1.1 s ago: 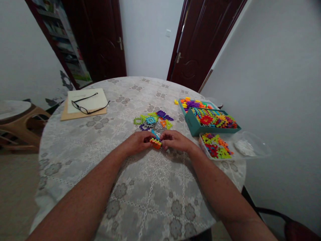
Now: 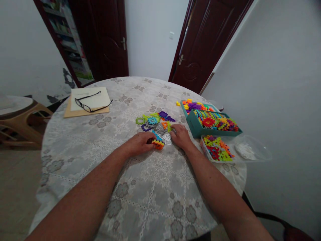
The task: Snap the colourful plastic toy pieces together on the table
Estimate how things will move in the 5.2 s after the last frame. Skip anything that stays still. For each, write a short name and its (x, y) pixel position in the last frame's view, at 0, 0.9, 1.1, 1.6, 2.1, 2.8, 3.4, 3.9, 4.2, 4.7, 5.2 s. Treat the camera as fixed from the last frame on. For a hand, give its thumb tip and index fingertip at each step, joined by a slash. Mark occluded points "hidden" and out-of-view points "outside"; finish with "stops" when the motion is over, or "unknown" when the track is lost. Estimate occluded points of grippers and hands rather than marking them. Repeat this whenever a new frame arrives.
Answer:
stack of orange and yellow toy tiles: (159, 144) (159, 138) (179, 119) (202, 115) (200, 116) (198, 115) hidden hidden hidden hidden hidden
left hand: (155, 146)/(157, 145) (156, 141)/(154, 141) (151, 131)/(151, 131) (141, 126)/(141, 126) (141, 127)/(141, 127) (141, 128)/(141, 128) (142, 128)/(142, 128) (145, 135)/(146, 132) (150, 140)/(149, 133) (148, 139)/(148, 134) (148, 141)/(151, 136)
right hand: (172, 132)/(170, 128) (159, 138)/(158, 137) (181, 118)/(180, 117) (206, 112)/(207, 114) (206, 117)/(205, 117) (197, 119)/(201, 118) (218, 114)/(214, 111) (176, 139)/(174, 136) (167, 145)/(170, 144) (164, 142)/(167, 135) (164, 141)/(166, 138)

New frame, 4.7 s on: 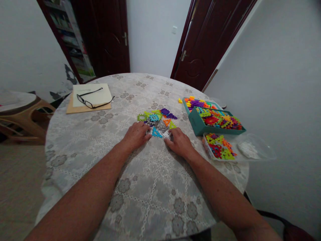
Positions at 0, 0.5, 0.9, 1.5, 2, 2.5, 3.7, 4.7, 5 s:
white square grid piece: (149, 132) (149, 133) (154, 136) (158, 139) (161, 142) stops
white square grid piece: (167, 137) (166, 136) (168, 138) (167, 139) (163, 143) hidden hidden hidden hidden
white square grid piece: hidden hidden hidden hidden hidden (166, 132) (165, 134) (165, 136) (164, 140)
left hand: (150, 136)/(150, 131) (150, 138)/(152, 133) (154, 137)/(158, 138) (156, 142)/(159, 139) (159, 144)/(158, 144) (159, 145)/(160, 142) (159, 145)/(159, 143) (159, 145)/(159, 143) (158, 145)/(160, 140)
right hand: (166, 139)/(169, 132) (166, 138)/(168, 135) (169, 142)/(170, 138) (170, 142)/(171, 139) (165, 147)/(161, 143) (168, 134)/(168, 131) (168, 136)/(164, 136) (167, 138)/(168, 137) (167, 144)/(164, 143)

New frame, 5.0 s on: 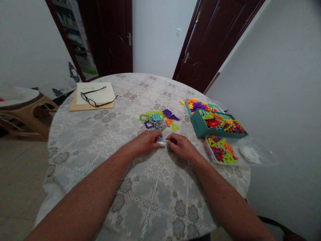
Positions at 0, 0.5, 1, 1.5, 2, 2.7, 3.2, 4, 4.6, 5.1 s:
blue triangular toy piece: (161, 139) (160, 137) (159, 135) (157, 133) (157, 133) (158, 136) (160, 130) (165, 134) (167, 138) (215, 137)
white square grid piece: (162, 143) (161, 141) (215, 138) (260, 145) hidden hidden hidden hidden hidden hidden
grey toy piece: hidden hidden (161, 126) (161, 126) (161, 126) (161, 126) (162, 128) (162, 131) (162, 135) (210, 134)
left hand: (160, 146)/(162, 141) (158, 144)/(166, 138) (159, 136)/(160, 133) (150, 126)/(149, 124) (142, 128)/(143, 122) (133, 125)/(140, 121) (150, 133)/(150, 129) (146, 132)/(149, 127) (163, 141)/(164, 134) (161, 137)/(161, 133)
right hand: (169, 145)/(166, 144) (161, 146)/(158, 143) (217, 141)/(213, 136) (261, 145)/(260, 140) (167, 149)/(165, 139) (161, 139)/(160, 138) (162, 135)/(161, 126) (165, 137)/(162, 129) (162, 140)/(162, 138) (208, 135)/(208, 135)

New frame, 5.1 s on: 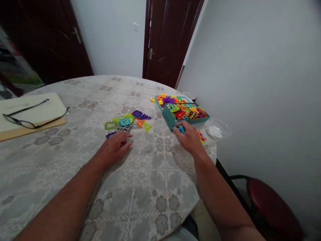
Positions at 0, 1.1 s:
blue triangular toy piece: (181, 129) (196, 144)
right hand: (175, 128)/(176, 128) (140, 116)/(139, 112)

